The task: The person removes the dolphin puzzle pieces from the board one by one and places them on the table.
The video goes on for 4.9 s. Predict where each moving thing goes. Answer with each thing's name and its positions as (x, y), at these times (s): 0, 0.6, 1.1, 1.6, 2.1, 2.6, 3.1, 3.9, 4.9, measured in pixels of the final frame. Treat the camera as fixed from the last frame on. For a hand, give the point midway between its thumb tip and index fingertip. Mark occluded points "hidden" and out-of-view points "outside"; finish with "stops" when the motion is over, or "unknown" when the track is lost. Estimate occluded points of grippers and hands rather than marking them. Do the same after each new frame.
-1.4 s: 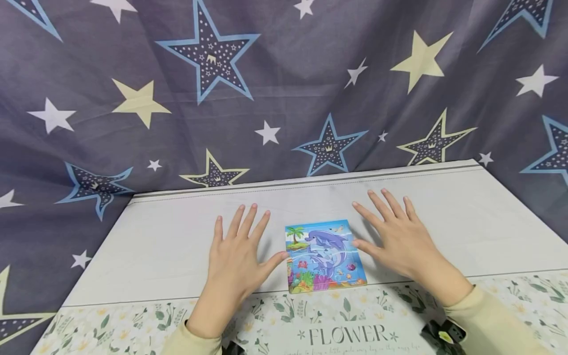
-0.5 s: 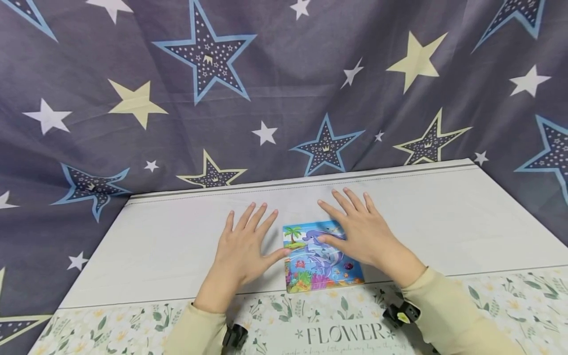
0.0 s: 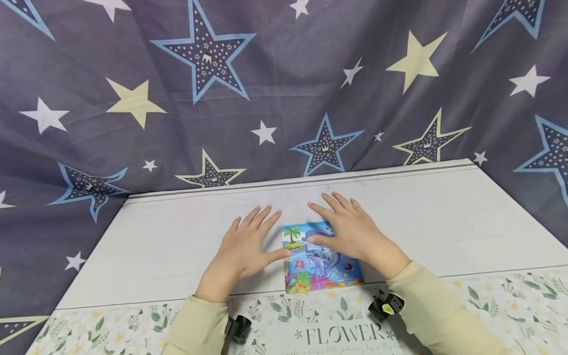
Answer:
palm tree puzzle piece: (293, 235) (293, 235) (293, 235) (293, 235) (293, 235) (294, 235) (294, 233) (299, 230) (339, 200)
left hand: (280, 229) (283, 237) (280, 240) stops
right hand: (303, 220) (297, 222) (290, 226) (290, 235) (291, 239) (290, 238) (291, 230) (296, 223) (335, 193)

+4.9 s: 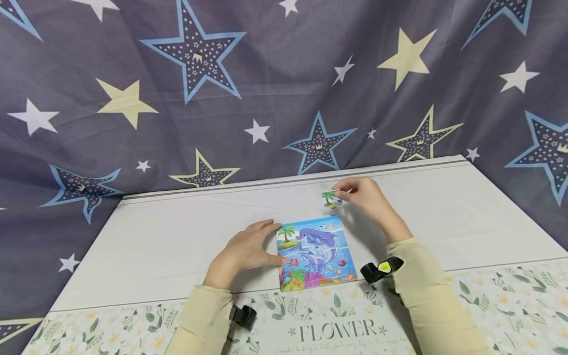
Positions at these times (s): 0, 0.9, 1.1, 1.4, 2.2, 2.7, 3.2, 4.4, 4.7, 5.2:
palm tree puzzle piece: (332, 198) (351, 199) stops
right hand: (328, 191) (348, 192) (348, 194) (349, 195) (338, 190) (317, 203) (299, 226) (295, 234) (295, 233) (295, 229)

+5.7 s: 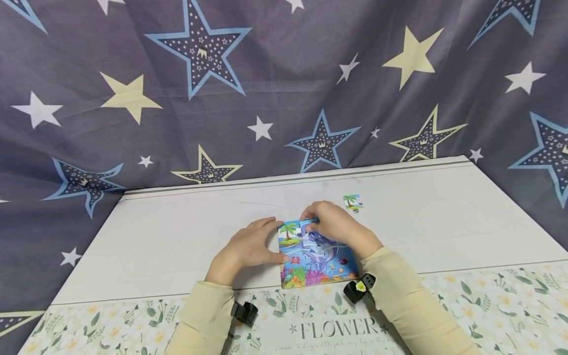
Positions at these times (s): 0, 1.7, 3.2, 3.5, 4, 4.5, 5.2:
dolphin head puzzle piece: (309, 228) (309, 228) (311, 227) (314, 226) (320, 219) (329, 213) (352, 202)
right hand: (298, 225) (298, 224) (299, 223) (301, 220) (308, 214) (318, 208) (341, 196)

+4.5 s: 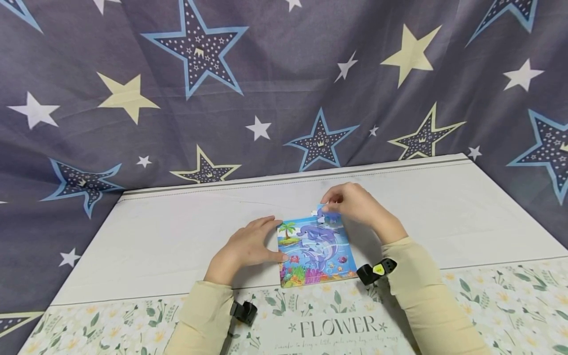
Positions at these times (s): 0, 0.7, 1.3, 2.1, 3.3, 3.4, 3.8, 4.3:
dolphin head puzzle piece: (328, 212) (350, 201) (362, 192) (373, 192) (375, 196) stops
right hand: (317, 207) (339, 195) (356, 188) (369, 186) (370, 192) (370, 193) (370, 193) (358, 189)

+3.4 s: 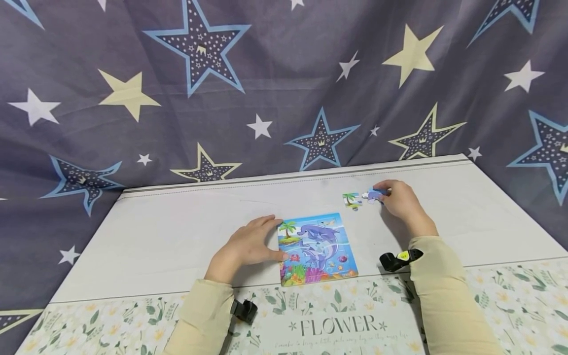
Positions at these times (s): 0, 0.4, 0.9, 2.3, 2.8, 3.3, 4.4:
right hand: (371, 192) (371, 193) (358, 188) (319, 227) (318, 229) (318, 228) (320, 223)

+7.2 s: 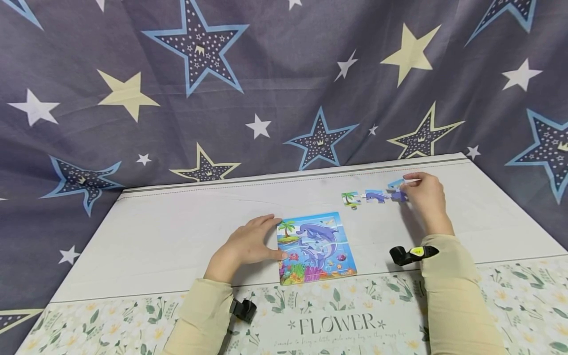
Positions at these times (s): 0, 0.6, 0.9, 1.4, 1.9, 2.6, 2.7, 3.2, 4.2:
right hand: (396, 181) (397, 187) (396, 186) (380, 178) (353, 181) (334, 189) (330, 191) (312, 205) (290, 240)

